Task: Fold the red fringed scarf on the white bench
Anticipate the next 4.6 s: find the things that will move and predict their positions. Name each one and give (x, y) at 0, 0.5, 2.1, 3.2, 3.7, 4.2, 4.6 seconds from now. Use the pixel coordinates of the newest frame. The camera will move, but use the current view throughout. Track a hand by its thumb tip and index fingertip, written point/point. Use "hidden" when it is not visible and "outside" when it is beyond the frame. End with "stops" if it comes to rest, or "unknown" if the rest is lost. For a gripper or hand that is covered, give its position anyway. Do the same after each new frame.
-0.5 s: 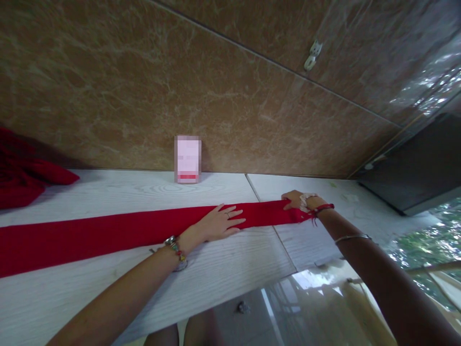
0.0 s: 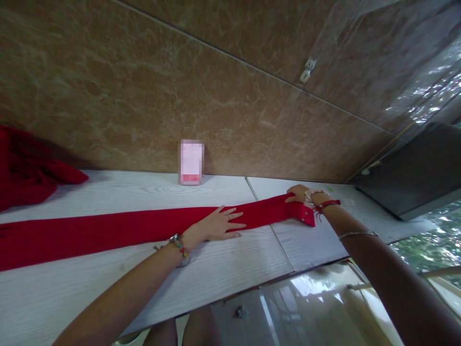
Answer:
red fringed scarf: (162, 225) (162, 224) (164, 220) (165, 216) (164, 217) (167, 216) (168, 216)
left hand: (239, 237)/(245, 227) (239, 236)/(245, 227) (223, 207)/(229, 203) (215, 215)/(217, 205) (221, 218)/(223, 213) (217, 218)/(221, 209) (226, 220)/(231, 214)
right hand: (284, 201)/(287, 201) (293, 213)/(291, 212) (250, 208)/(245, 205) (243, 203)/(241, 195) (242, 212)/(246, 212) (250, 201)/(251, 189) (240, 215)/(239, 201)

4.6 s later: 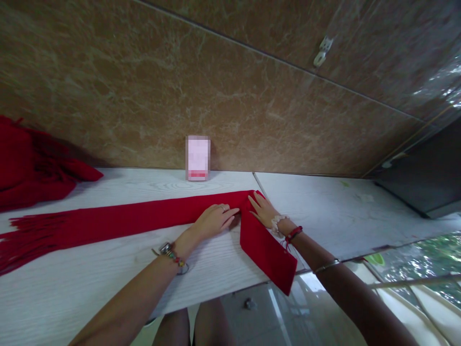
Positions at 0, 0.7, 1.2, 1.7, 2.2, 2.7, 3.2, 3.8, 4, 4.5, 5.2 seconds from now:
red fringed scarf: (176, 211) (175, 211) (177, 210) (175, 209) (207, 205) (206, 201) (198, 199) (188, 198) stops
left hand: (234, 216)/(239, 210) (250, 234)/(255, 218) (230, 216)/(238, 220) unknown
right hand: (247, 211)/(247, 197) (249, 206)/(244, 196) (248, 207)/(246, 195) (247, 206)/(245, 194) (248, 202)/(247, 193) (239, 206)/(232, 202) (244, 209)/(236, 206) (206, 204)/(204, 192) (200, 209)/(198, 196) (214, 204)/(213, 193) (220, 201)/(220, 191)

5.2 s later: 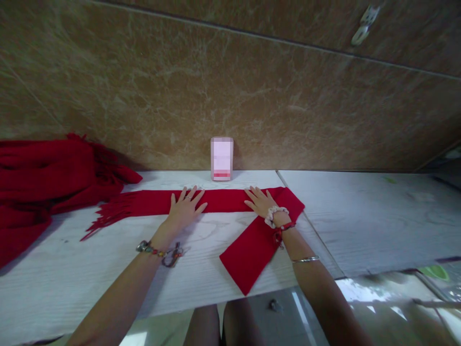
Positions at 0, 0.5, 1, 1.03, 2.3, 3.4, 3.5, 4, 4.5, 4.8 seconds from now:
red fringed scarf: (222, 201) (222, 201) (225, 200) (225, 200) (223, 201) (204, 201) stops
right hand: (246, 202)/(244, 191) (251, 206)/(245, 203) (249, 208)/(244, 208) (249, 208)/(244, 208) (251, 209)/(239, 205) (220, 204)/(218, 191) (214, 206)/(213, 194) (216, 206)/(214, 195) (216, 207)/(214, 196) (195, 212)/(191, 205)

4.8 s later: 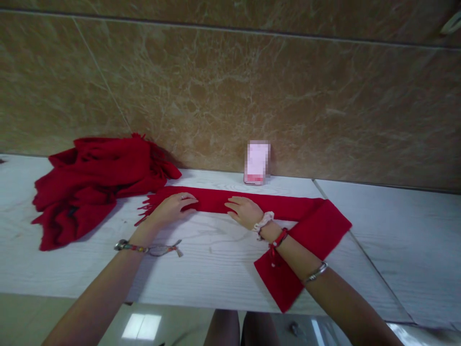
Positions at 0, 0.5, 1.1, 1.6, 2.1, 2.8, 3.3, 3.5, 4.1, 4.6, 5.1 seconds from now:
red fringed scarf: (249, 199) (246, 202) (247, 205) (247, 205) (252, 205) (252, 205) (252, 205) (266, 206) (264, 206) (263, 205) (259, 205)
left hand: (197, 208)/(200, 203) (181, 203)/(191, 201) (176, 201)/(184, 201) (170, 206)/(181, 208) (197, 207)/(204, 197) (193, 204)/(198, 194) (239, 205)/(241, 193) (251, 211)/(253, 199) (235, 210)/(239, 200) (230, 209)/(234, 199) unknown
right hand: (228, 212)/(224, 205) (214, 209)/(214, 211) (219, 206)/(215, 206) (217, 212)/(210, 210) (217, 206)/(214, 197) (256, 204)/(257, 193) (295, 222)/(290, 221) (300, 221)/(300, 225) (301, 221)/(305, 227) (300, 216)/(297, 214) (303, 211)/(305, 215)

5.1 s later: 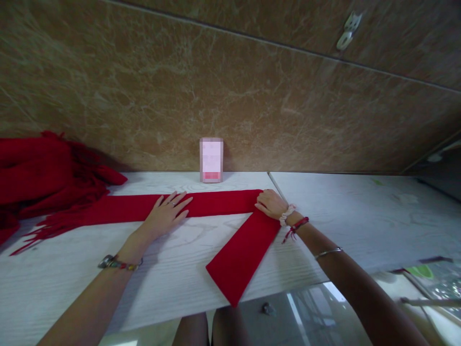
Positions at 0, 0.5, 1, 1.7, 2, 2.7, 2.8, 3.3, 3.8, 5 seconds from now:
red fringed scarf: (212, 203) (212, 203) (212, 203) (213, 203) (214, 203) (197, 201) (197, 201) (202, 205) (223, 204) (237, 200)
right hand: (255, 203)/(259, 206) (251, 207)/(246, 197) (257, 201)/(252, 191) (270, 195)/(269, 198) (269, 192)/(270, 196) (248, 194)/(249, 183) (233, 197)/(233, 185) (220, 206)/(219, 195) (248, 206)/(242, 195) (195, 205)/(196, 191)

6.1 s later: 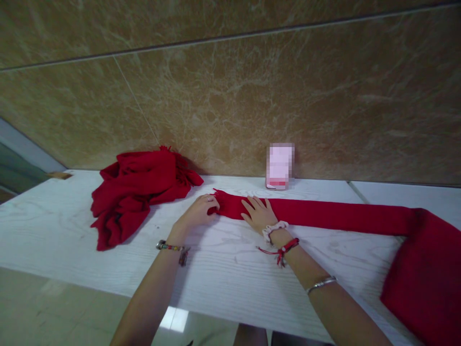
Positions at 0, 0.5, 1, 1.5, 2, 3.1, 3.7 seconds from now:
left hand: (214, 213)/(218, 212) (220, 213)/(226, 212) (218, 209)/(219, 205) (207, 203)/(214, 199) (209, 199)/(210, 191) (205, 191)/(206, 196) (235, 202)/(236, 198)

